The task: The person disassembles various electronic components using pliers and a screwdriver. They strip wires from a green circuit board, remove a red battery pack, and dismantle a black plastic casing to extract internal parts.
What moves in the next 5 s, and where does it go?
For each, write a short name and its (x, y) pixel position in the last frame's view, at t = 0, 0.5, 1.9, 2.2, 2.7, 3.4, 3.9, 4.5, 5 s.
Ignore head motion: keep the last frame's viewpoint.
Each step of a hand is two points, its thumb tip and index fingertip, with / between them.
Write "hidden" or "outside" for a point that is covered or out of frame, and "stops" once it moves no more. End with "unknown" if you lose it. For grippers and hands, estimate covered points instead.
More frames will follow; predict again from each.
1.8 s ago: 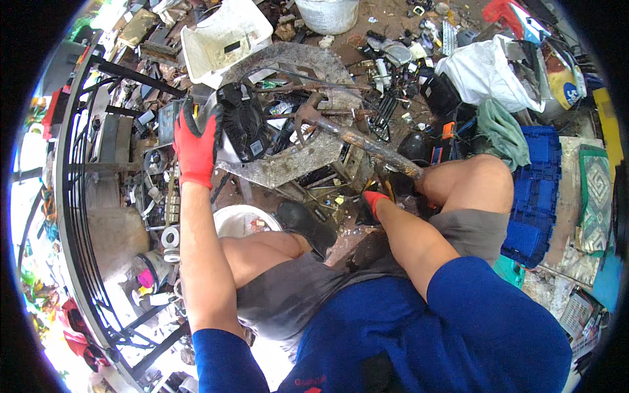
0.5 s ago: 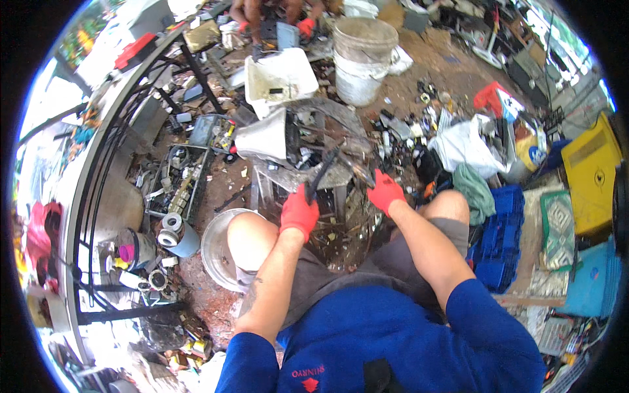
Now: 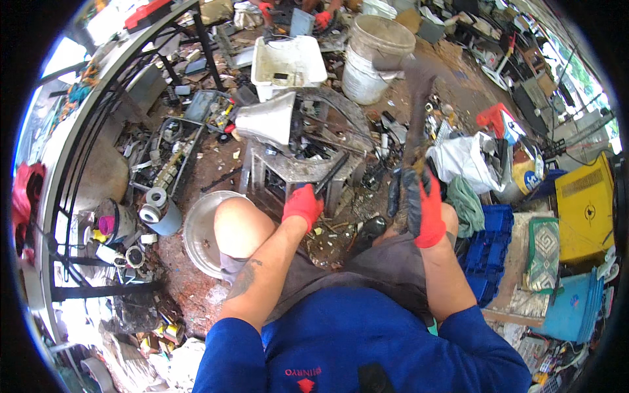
rusty claw hammer: (417, 123) (390, 142) (394, 144) (365, 179) (348, 175) (359, 178) (429, 152) (367, 174) (368, 178)
black remote control casing: (330, 175) (329, 175) (328, 169) (331, 172) (334, 173) (339, 200) (331, 175) (335, 181) (323, 169)
left hand: (320, 200)/(308, 194) (318, 203)/(306, 197) (321, 197)/(308, 190) (323, 197)/(310, 193) (337, 194)/(346, 192) (316, 198)/(322, 172) (324, 195)/(309, 175) (326, 199)/(311, 193) (321, 190)/(306, 186)
right hand: (406, 179)/(407, 164) (390, 187)/(406, 170) (388, 184)/(400, 170) (365, 207)/(378, 194) (342, 214)/(351, 195) (363, 212)/(363, 198) (407, 202)/(425, 179) (367, 215)/(378, 196) (367, 212)/(377, 199)

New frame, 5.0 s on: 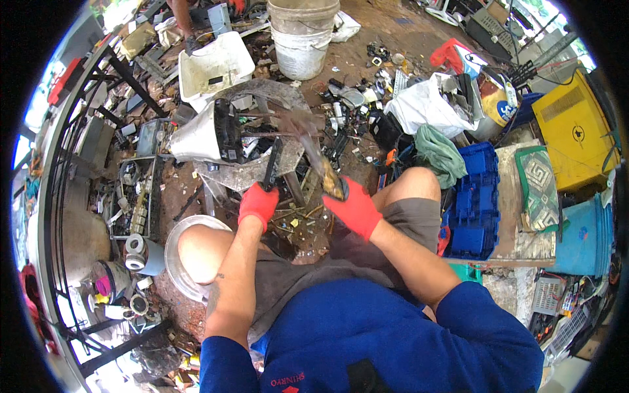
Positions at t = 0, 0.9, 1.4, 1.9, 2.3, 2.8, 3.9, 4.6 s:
rusty claw hammer: (318, 161) (310, 179) (329, 160) (320, 163) (313, 130) (307, 139) (315, 148) (315, 148)
black remote control casing: (272, 165) (270, 185) (274, 171) (279, 166) (274, 165) (265, 160) (281, 157) (272, 158)
left hand: (277, 188)/(262, 187) (285, 192)/(269, 191) (281, 187)/(264, 191) (280, 186)/(263, 188) (268, 182)/(258, 181) (256, 175)/(255, 184) (279, 183)/(269, 179) (265, 175)/(272, 176)
right hand: (325, 200)/(335, 181) (325, 207)/(332, 188) (328, 200)/(343, 170) (323, 200)/(335, 179) (321, 159)/(335, 143) (327, 148)/(328, 128) (336, 161)/(339, 148) (317, 165)/(308, 159)

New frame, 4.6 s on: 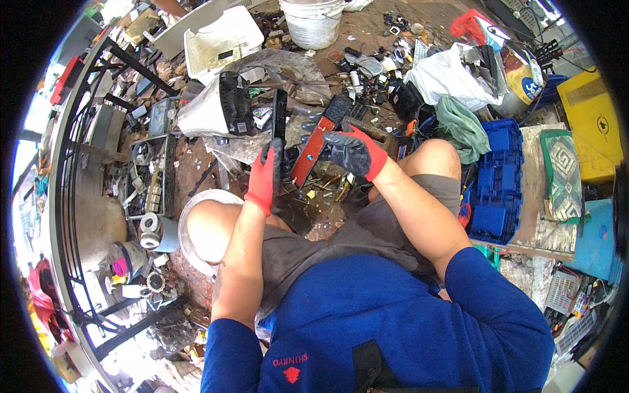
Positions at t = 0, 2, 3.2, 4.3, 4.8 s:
black remote control casing: (279, 126) (260, 136) stops
remote front panel with keypad: (334, 112) (298, 181) (300, 169) (318, 138) (315, 159)
green and red-brown circuit board: (312, 152) (304, 189) (336, 148) (340, 103) outside
left hand: (277, 144)/(285, 145) (284, 142)/(304, 140) (261, 138)/(286, 133) (307, 141)/(302, 133) (306, 149)/(306, 141)
right hand: (333, 133)/(323, 127) (304, 180)/(299, 161) (330, 136)/(318, 126) (345, 84)/(348, 68) outside

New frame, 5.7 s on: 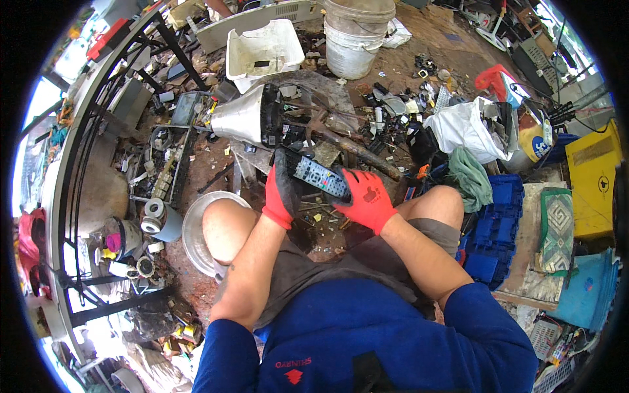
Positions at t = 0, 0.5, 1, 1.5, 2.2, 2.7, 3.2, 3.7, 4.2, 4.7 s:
black remote control casing: (293, 140) (293, 140) (293, 140) (288, 151) (308, 201) (301, 191) (325, 196) (322, 215) (301, 181) hidden
remote front panel with keypad: (318, 176) (343, 136) (331, 83) hidden hidden hidden hidden hidden hidden hidden
left hand: (279, 151)/(301, 148) (316, 166)/(323, 163) (318, 175)/(314, 172) (292, 187)/(275, 163) (299, 220)/(284, 207) (298, 209)/(287, 192) (290, 206)/(306, 206) (308, 230)/(311, 223) (303, 181)/(305, 177) (303, 191)/(305, 182)
right hand: (338, 205)/(345, 170) (366, 171)/(373, 143) (353, 78)/(364, 55) (381, 158)/(384, 146) (387, 145)/(388, 136) (385, 156)/(384, 147) (363, 183)/(357, 172) (358, 195)/(356, 177) (350, 204)/(350, 191) (348, 207)/(347, 196)

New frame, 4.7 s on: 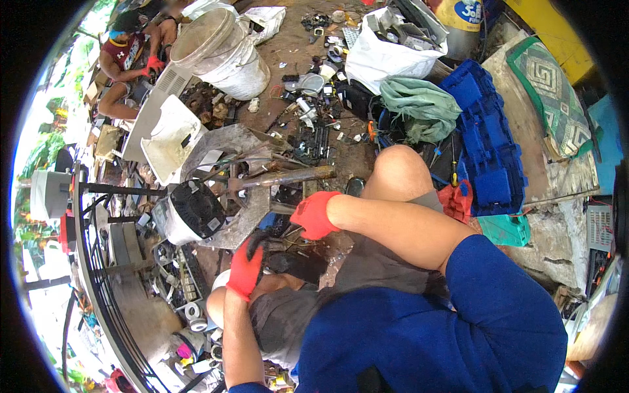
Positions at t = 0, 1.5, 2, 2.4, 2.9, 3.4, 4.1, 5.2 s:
orange-handled pliers: hidden hidden (336, 223) (337, 213) (317, 204) (286, 233) (278, 230) (229, 211)
left hand: (262, 248)/(260, 237) (276, 255)/(272, 241) (281, 267)/(275, 252) (281, 263)/(274, 248) (277, 248)/(267, 237) (278, 239)/(289, 231) (262, 238)/(261, 217) (204, 240)/(198, 232)
right hand: (306, 235)/(303, 222) (320, 229)/(327, 225) (348, 240)/(350, 233) (338, 212)/(344, 212) (312, 199)/(315, 206) (293, 242)/(290, 236) (291, 248)/(270, 230) (232, 225)/(228, 216)

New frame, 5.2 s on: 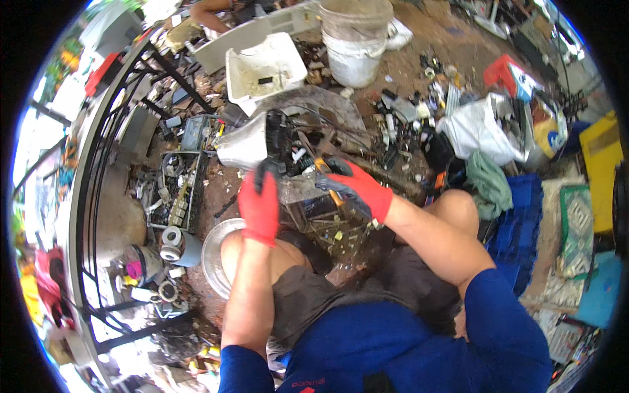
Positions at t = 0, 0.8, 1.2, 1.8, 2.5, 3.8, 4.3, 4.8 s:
orange-handled pliers: (320, 165) (298, 131) (298, 128) (303, 128) (317, 99) (369, 138) (336, 150) (313, 178)
silver and black blender base: (254, 140) (252, 142) (252, 140) (249, 142) (252, 140) (274, 135) (262, 143) (268, 141)
left hand: (274, 174)/(268, 164) (277, 138)/(248, 118) (277, 137)/(250, 116) (275, 138)/(248, 119) (279, 137)/(253, 115) (266, 139)/(232, 127) (260, 142)/(226, 131) (260, 142)/(229, 129)
right hand: (324, 179)/(317, 169) (297, 140)/(294, 136) (297, 139)/(296, 132) (305, 155)/(311, 149) (327, 98)/(335, 91) (365, 159)/(368, 140) (348, 168)/(358, 148) (325, 203)/(324, 180)

